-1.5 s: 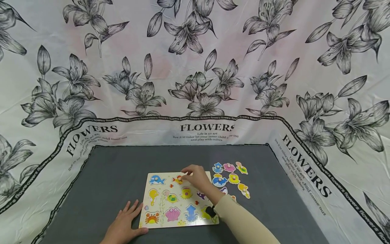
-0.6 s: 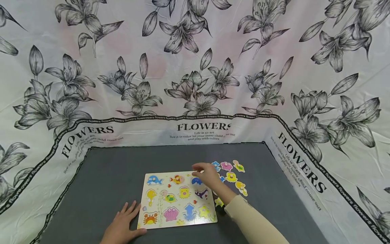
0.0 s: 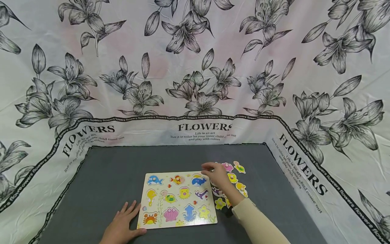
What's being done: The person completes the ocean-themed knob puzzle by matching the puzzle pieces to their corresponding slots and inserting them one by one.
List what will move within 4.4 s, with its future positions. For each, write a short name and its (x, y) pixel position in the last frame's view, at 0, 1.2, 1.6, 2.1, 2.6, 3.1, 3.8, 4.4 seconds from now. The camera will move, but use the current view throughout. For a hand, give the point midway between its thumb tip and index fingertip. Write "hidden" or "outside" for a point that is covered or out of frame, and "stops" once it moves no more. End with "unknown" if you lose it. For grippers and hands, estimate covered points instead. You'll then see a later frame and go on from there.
blue whale puzzle piece: (218, 180) (218, 180) (218, 180) (217, 181) (217, 180) (217, 177) (210, 175) (202, 174)
right hand: (205, 168) (217, 173) (219, 175) (219, 177) (219, 177) (218, 175) (211, 172) (204, 171)

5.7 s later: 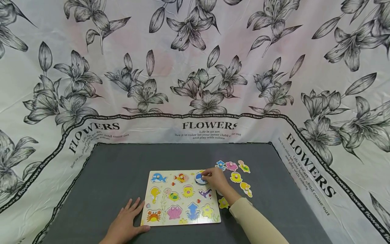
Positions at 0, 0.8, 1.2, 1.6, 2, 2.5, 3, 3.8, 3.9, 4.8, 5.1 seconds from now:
right hand: (204, 175) (203, 177) (203, 177) (203, 178) (203, 177) (203, 178) (204, 175) (215, 169) (217, 169) (239, 175) (245, 180)

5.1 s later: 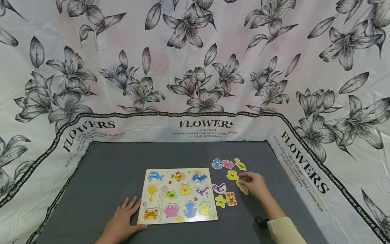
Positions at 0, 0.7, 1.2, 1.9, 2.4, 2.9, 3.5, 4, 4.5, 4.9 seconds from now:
yellow seahorse puzzle piece: (242, 186) (242, 186) (242, 186) (237, 182) (230, 177) (218, 176) (198, 175) (188, 174) (174, 176) (165, 180)
right hand: (242, 178) (244, 186) (244, 185) (237, 180) (231, 176) (218, 174) (199, 174) (189, 174) (175, 176) (166, 179)

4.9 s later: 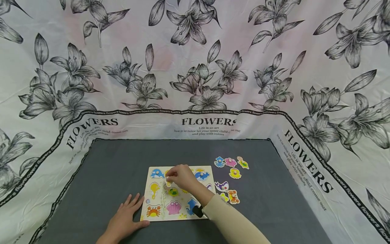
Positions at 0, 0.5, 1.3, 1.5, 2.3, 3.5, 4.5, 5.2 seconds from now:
yellow seahorse puzzle piece: (169, 179) (160, 185) (154, 191) stops
right hand: (169, 177) (161, 184) (156, 189) (155, 190) (155, 191) (167, 177) (193, 169) (215, 164)

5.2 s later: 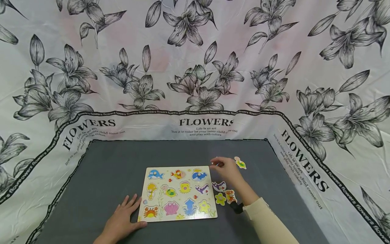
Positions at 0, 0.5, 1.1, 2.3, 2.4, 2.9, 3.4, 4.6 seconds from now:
green and yellow turtle puzzle piece: (240, 163) hidden hidden (238, 162) (238, 162) (238, 162) (239, 159) (217, 159)
right hand: (213, 164) (225, 158) (235, 156) (243, 159) (243, 159) (242, 160) (242, 157) (221, 158)

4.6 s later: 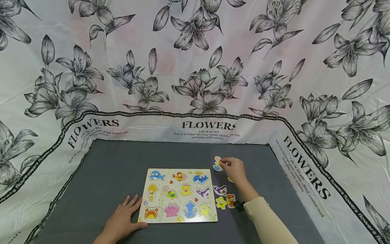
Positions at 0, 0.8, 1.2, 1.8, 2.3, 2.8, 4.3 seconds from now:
green and yellow turtle puzzle piece: (219, 162) (202, 165) (192, 169) (184, 173) (179, 179) (174, 185) (169, 191)
right hand: (222, 162) (204, 165) (195, 170) (188, 174) (182, 178) (175, 184) (171, 193)

